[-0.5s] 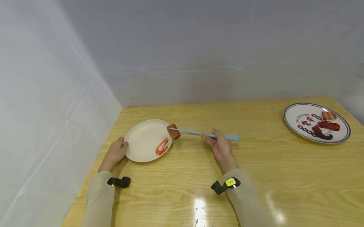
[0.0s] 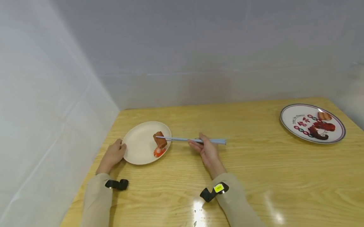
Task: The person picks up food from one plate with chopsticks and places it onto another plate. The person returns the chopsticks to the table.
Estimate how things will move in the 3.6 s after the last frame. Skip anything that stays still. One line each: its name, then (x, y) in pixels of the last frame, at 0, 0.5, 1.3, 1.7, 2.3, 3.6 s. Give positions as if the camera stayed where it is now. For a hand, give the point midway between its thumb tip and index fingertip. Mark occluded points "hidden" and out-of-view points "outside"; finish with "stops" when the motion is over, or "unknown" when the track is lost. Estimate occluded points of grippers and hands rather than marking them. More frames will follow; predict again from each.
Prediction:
light blue chopsticks: (191, 140) (178, 147) (172, 150) (171, 149) (182, 142) hidden
brown block of meat: (160, 139) (147, 149) (144, 154) (144, 153) (149, 150) (149, 150)
right hand: (193, 134) (182, 140) (175, 142) (172, 142) (182, 136) unknown

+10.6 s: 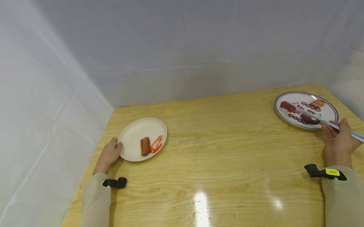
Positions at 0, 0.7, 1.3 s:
light blue chopsticks: (328, 123) (328, 123) (320, 120)
dark red strip of meat: (288, 107) (285, 104) (276, 100)
right hand: (334, 119) (328, 118) (318, 114)

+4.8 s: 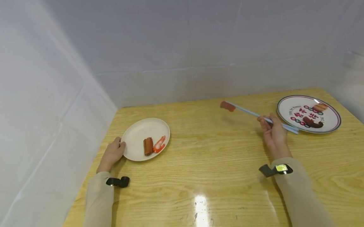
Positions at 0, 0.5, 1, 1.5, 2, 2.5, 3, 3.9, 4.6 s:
light blue chopsticks: (262, 117) (253, 117) (242, 118) (236, 119) (227, 121) (216, 124) (207, 127) (190, 133) (184, 134)
dark red strip of meat: (227, 106) (219, 108) (209, 110) (204, 113) (196, 116) (185, 120) (177, 126) (162, 133) (158, 133)
right hand: (260, 114) (252, 114) (242, 115) (236, 116) (228, 117) (218, 120) (209, 123) (191, 127) (182, 129)

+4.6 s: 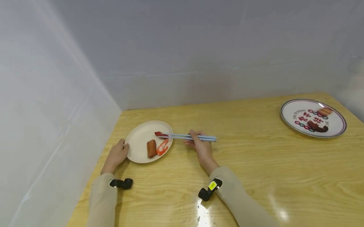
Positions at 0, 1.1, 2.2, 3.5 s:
light blue chopsticks: (187, 137) (205, 126) (263, 117) (336, 134)
right hand: (185, 131) (205, 121) (259, 111) (336, 131)

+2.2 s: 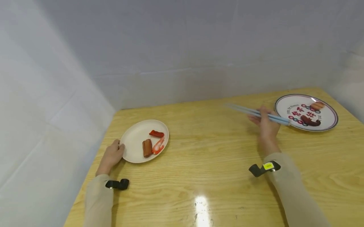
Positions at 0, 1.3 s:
light blue chopsticks: (258, 113) (328, 128)
right hand: (253, 107) (328, 125)

